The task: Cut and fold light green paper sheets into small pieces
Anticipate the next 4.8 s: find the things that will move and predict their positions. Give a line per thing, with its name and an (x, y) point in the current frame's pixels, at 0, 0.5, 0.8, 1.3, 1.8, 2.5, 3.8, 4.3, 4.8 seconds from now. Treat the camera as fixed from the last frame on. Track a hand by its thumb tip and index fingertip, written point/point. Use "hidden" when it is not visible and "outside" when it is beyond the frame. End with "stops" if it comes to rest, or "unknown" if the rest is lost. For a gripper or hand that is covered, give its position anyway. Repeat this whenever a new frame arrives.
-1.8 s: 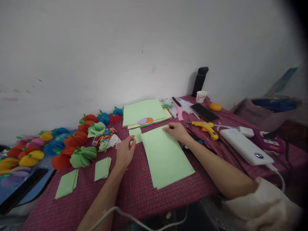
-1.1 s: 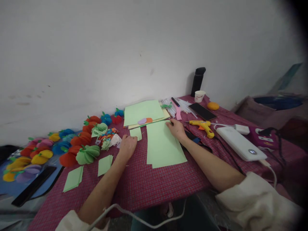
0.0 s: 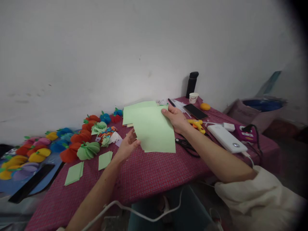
light green paper sheet: (153, 128) (148, 135) (150, 140) (151, 147) (153, 151) (152, 154) (148, 161) (148, 161) (152, 158)
left hand: (141, 140)/(137, 128) (141, 140)/(142, 140) (142, 141)/(144, 141) (139, 143)/(141, 141) (139, 146)/(139, 146) (136, 150)/(139, 151) (153, 145)/(148, 151) stops
right hand: (162, 110)/(160, 111) (159, 132)/(158, 135) (160, 135)/(159, 138) (161, 134)/(161, 138) (163, 137)/(159, 138) (164, 140)/(160, 142) (158, 148)/(154, 149) (157, 145)/(153, 145) (157, 139)/(160, 144)

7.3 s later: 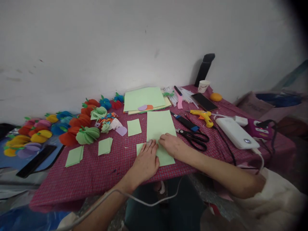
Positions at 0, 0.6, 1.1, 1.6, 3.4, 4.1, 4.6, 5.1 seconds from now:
light green paper sheet: (159, 155) (156, 155) (153, 156) (154, 155) (154, 155) (154, 156) (155, 155) (152, 157)
left hand: (157, 158)/(159, 145) (152, 163)/(143, 145) (152, 164)/(145, 146) (147, 165)/(139, 147) (140, 176)/(148, 170) (140, 150)/(143, 142) (148, 154)/(149, 143) (148, 156)/(150, 144)
right hand: (162, 145)/(161, 146) (168, 144)/(165, 145) (154, 150)/(149, 146) (171, 149)/(163, 144) (181, 164)/(172, 168) (183, 163)/(171, 166) unknown

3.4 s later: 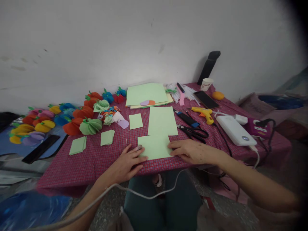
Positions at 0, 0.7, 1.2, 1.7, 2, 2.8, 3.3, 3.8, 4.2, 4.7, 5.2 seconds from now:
light green paper sheet: (155, 147) (155, 147) (156, 147) (152, 149) (154, 147) (158, 147) (158, 147) (158, 147) (151, 149) (149, 144) (142, 134)
light green paper sheet: (162, 121) (162, 121) (162, 121) (162, 121) (162, 121) (163, 122) (164, 115) (158, 98) stops
left hand: (141, 166)/(148, 160) (141, 142)/(145, 134) (148, 146)/(150, 136) (148, 148)/(151, 137) (143, 152)/(143, 139) (157, 148)/(158, 135) (156, 143)/(157, 133) (130, 125)/(132, 121) (130, 126)/(132, 122) (148, 128)/(148, 128) (140, 119)/(139, 122)

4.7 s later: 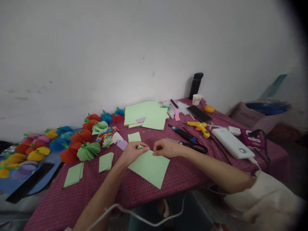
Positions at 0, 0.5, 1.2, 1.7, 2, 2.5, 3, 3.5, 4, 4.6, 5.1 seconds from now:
light green paper sheet: (150, 167) (142, 156) (153, 145) (152, 135) (152, 137) (153, 141) (153, 141) (154, 138) (152, 138) stops
left hand: (148, 148)/(148, 148) (139, 140)/(138, 143) (135, 132)/(141, 132) (143, 138)/(144, 141) (140, 136)/(143, 139) (141, 138)/(139, 144) (141, 137)/(140, 144) (140, 137)/(137, 132) (140, 137)/(138, 135) (138, 137)/(138, 137) (138, 137)/(137, 139)
right hand: (154, 154)/(155, 153) (158, 148)/(160, 153) (154, 137)/(156, 142) (158, 129)/(157, 132) (158, 129)/(157, 133) (160, 126)/(157, 132) (160, 129)/(159, 133) (161, 125)/(161, 128) (160, 126)/(160, 129) (158, 129)/(158, 133) (160, 129)/(158, 133)

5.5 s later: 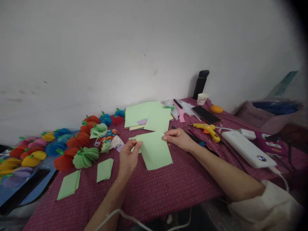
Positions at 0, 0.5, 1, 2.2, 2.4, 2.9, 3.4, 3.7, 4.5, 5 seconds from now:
light green paper sheet: (155, 150) (154, 150) (157, 156) (159, 159) (158, 152) (159, 154) (153, 153) (157, 156) (154, 154) (151, 152)
left hand: (141, 143)/(139, 145) (140, 144)/(139, 144) (147, 148)/(143, 146) (145, 146)/(146, 146) (143, 146)/(144, 145) (143, 146)/(144, 146) (136, 148)/(136, 146) (140, 150)/(141, 147) (138, 147)/(137, 147) (134, 145)/(133, 145)
right hand: (163, 138)/(163, 141) (163, 137)/(164, 141) (164, 141)/(160, 133) (166, 141)/(167, 141) (165, 143)/(162, 137) (159, 148)/(154, 145) (164, 141)/(165, 144) (161, 147)/(158, 141) (160, 143)/(160, 146) (158, 147)/(163, 150)

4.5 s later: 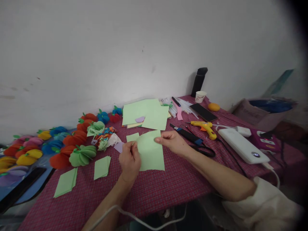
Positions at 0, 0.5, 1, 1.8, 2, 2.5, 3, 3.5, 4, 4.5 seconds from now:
light green paper sheet: (151, 151) (148, 149) (144, 149) (141, 148) (141, 146) (142, 147) (155, 133) (150, 143) (161, 168) (161, 170)
left hand: (135, 145)/(134, 144) (131, 142)/(130, 142) (128, 141)/(127, 142) (124, 140)/(124, 142) (125, 140)/(125, 142) (127, 138)/(127, 141) (139, 140)/(143, 148) (142, 141)/(144, 138) (154, 151)/(156, 159) (155, 151)/(153, 159)
right hand: (157, 140)/(158, 144) (155, 144)/(160, 147) (154, 149)/(157, 150) (156, 157)/(158, 158) (156, 159)/(158, 158) (157, 152)/(152, 147) (162, 134)/(160, 133) (158, 141)/(156, 141) (160, 144)/(158, 140) (158, 146)/(159, 149)

